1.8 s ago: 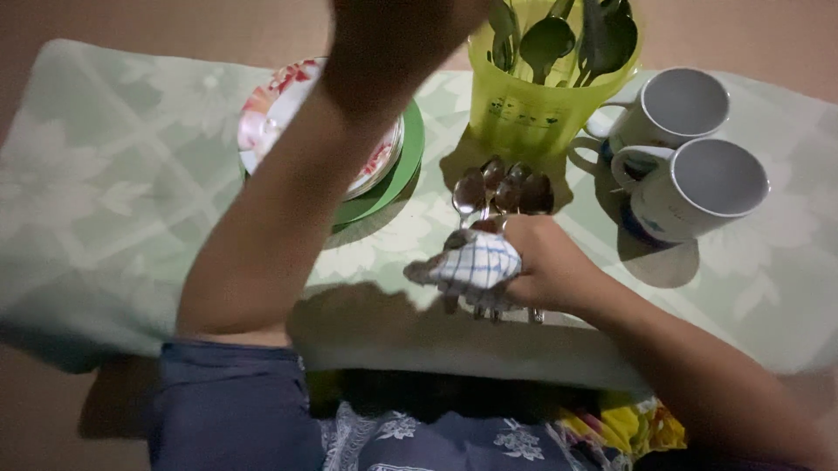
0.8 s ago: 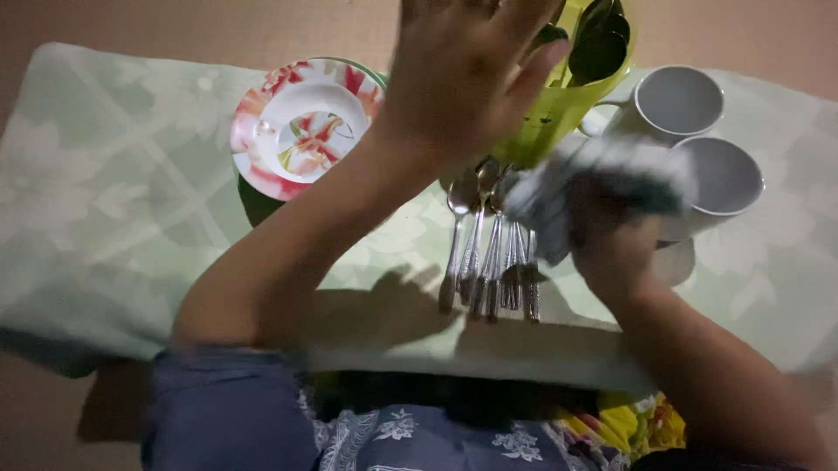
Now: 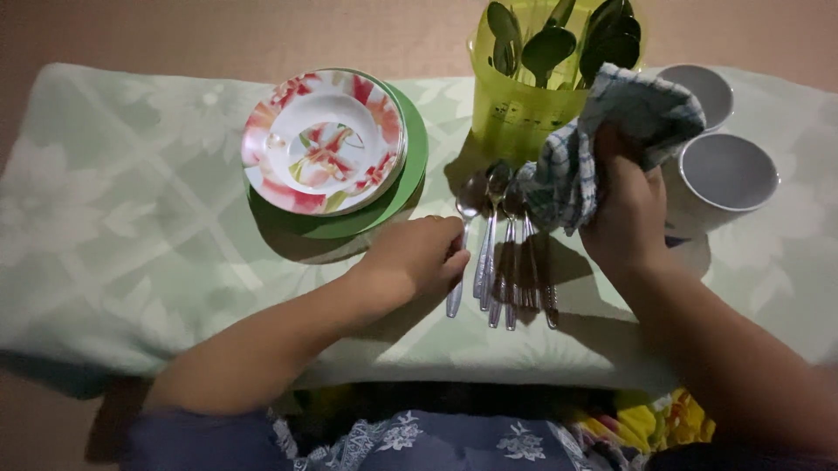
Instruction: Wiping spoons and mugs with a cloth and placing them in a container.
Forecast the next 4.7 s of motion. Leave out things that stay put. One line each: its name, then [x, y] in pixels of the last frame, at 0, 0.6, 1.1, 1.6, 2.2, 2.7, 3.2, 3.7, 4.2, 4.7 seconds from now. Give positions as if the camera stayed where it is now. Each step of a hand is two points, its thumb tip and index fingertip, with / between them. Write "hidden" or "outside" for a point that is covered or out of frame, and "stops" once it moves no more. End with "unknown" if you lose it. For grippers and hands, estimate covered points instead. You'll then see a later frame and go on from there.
checkered dish cloth: [605, 141] [601, 149] [549, 154] [534, 183] [558, 189] [579, 166] [543, 190] [607, 160] [517, 208] [489, 247]
metal spoon: [462, 241] [451, 197] [474, 173] [501, 238] [507, 237] [514, 225] [499, 241] [517, 229] [522, 206] [466, 214]
left hand: [468, 256]/[453, 252] [457, 216]/[449, 204] [456, 211]/[460, 191] [492, 263]/[497, 278] [487, 275]/[498, 269] [488, 271]/[491, 271] [489, 272]/[482, 283] [492, 266]/[486, 291] [490, 278]/[484, 308] [434, 203]/[436, 185]
right hand: [608, 144]/[595, 121] [603, 155]/[597, 132] [561, 174]/[543, 156] [523, 198]/[519, 175] [544, 190]/[541, 179] [555, 171]/[552, 139] [539, 188]/[531, 178] [589, 164]/[585, 155] [506, 233]/[498, 218] [483, 266]/[479, 260]

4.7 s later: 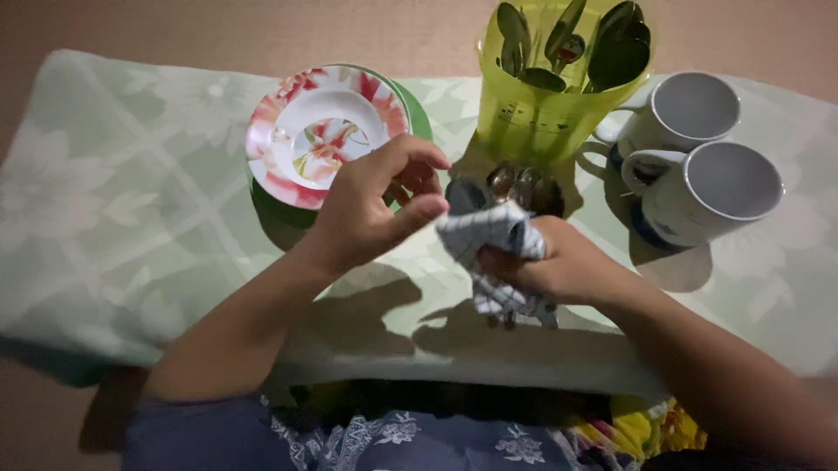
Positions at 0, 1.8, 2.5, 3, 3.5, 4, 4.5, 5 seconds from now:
checkered dish cloth: [495, 246] [473, 267] [475, 268] [654, 145] [654, 129] [648, 131] [649, 135] [639, 141]
metal spoon: [474, 212] [551, 37] [558, 58] hidden hidden hidden hidden hidden
left hand: [444, 199]/[445, 182] [553, 3]/outside [544, 51]/[538, 31] [553, 24]/[529, 21] [499, 259]/[492, 229] [519, 337]/[551, 312] [488, 332]/[500, 309] [465, 257]/[438, 254]
right hand: [489, 265]/[485, 258] [499, 274]/[477, 237] [507, 275]/[483, 241] [615, 150]/[611, 138] [629, 134]/[615, 134] [637, 127]/[611, 129] [638, 134]/[624, 124] [632, 139]/[615, 133]

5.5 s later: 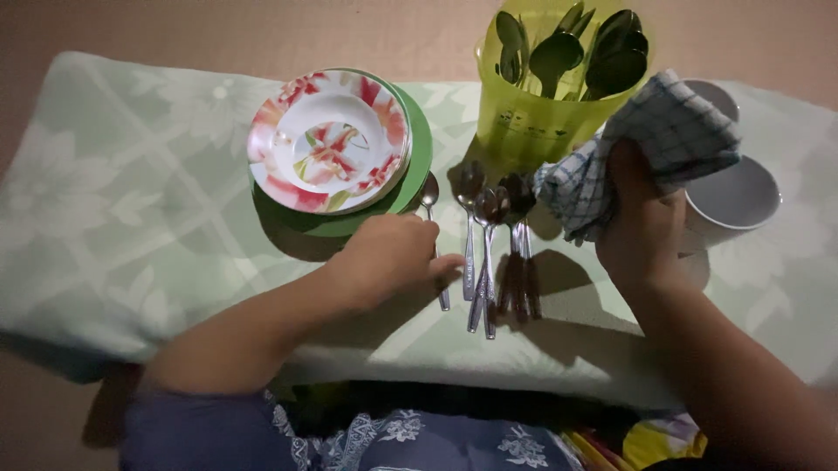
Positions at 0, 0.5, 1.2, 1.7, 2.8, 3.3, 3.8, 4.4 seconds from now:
checkered dish cloth: [635, 150] [602, 163] [563, 166] [555, 165] [547, 168] [545, 183] [586, 180] [498, 236]
metal spoon: [433, 237] [437, 235] [444, 210] [503, 200] [506, 240] [502, 246] [519, 242] [488, 214]
left hand: [450, 264]/[422, 256] [441, 265]/[419, 257] [432, 235]/[421, 231] [492, 237]/[490, 246] [503, 272]/[494, 277] [500, 270]/[498, 275] [504, 275]/[496, 312] [444, 185]/[450, 166]
right hand: [623, 151]/[615, 138] [591, 158]/[577, 151] [553, 173]/[547, 161] [572, 175]/[544, 160] [534, 190]/[528, 170] [542, 177]/[537, 171] [577, 183]/[570, 178] [495, 246]/[489, 231]

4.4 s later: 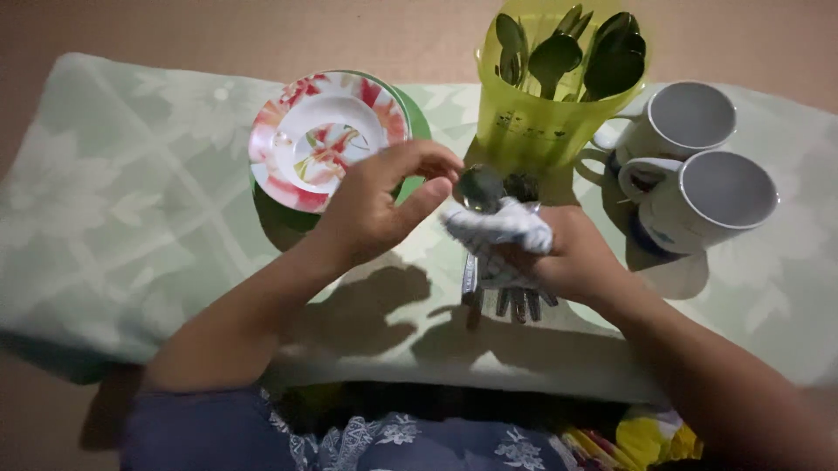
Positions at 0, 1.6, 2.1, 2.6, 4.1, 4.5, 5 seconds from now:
checkered dish cloth: [500, 238] [469, 260] [468, 262] [470, 261] [517, 203] [554, 148] [621, 150]
metal spoon: [490, 216] hidden [563, 55] hidden hidden hidden hidden
metal spoon: hidden hidden hidden hidden [478, 249] [479, 243] [475, 182]
right hand: [497, 248]/[491, 233] [499, 272]/[485, 241] [495, 275]/[484, 245] [499, 274]/[486, 239] [512, 215]/[500, 188] [533, 160]/[553, 63] [618, 152]/[598, 147]

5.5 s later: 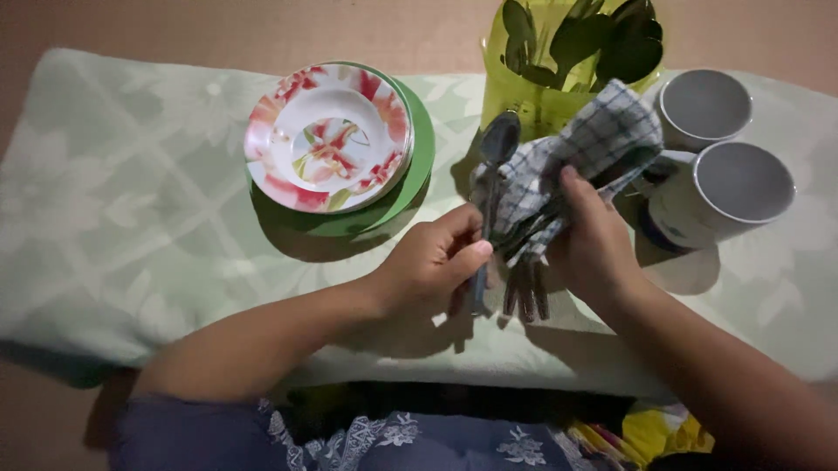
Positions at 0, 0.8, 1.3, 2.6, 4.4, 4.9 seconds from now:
checkered dish cloth: [574, 167] [553, 180] [543, 181] [605, 174] [469, 256] [467, 259]
metal spoon: [490, 209] [507, 255] [505, 258] [529, 237] [389, 31] hidden
left hand: [486, 250]/[478, 256] [500, 288]/[500, 273] [497, 284]/[497, 265] [499, 275]/[490, 285] [301, 15]/[280, 25] unknown
right hand: [576, 172]/[545, 167] [539, 199]/[539, 175] [546, 184]/[535, 170] [584, 169]/[582, 140] [515, 281]/[488, 235] [514, 279]/[480, 235]

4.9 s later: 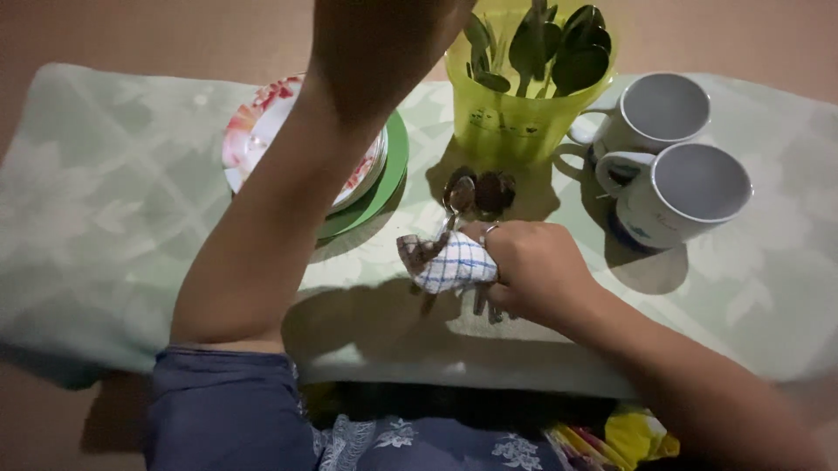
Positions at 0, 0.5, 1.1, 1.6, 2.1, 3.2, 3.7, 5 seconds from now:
checkered dish cloth: [449, 262] [457, 252] [512, 195] [491, 186] [450, 212] [476, 225] [477, 209] [528, 188]
right hand: [495, 280]/[462, 238] [478, 273]/[465, 210] [546, 156]/[502, 165] [519, 212]/[505, 167] [487, 244]/[486, 158] [507, 232]/[486, 194] [513, 201]/[499, 180] [568, 203]/[554, 192]

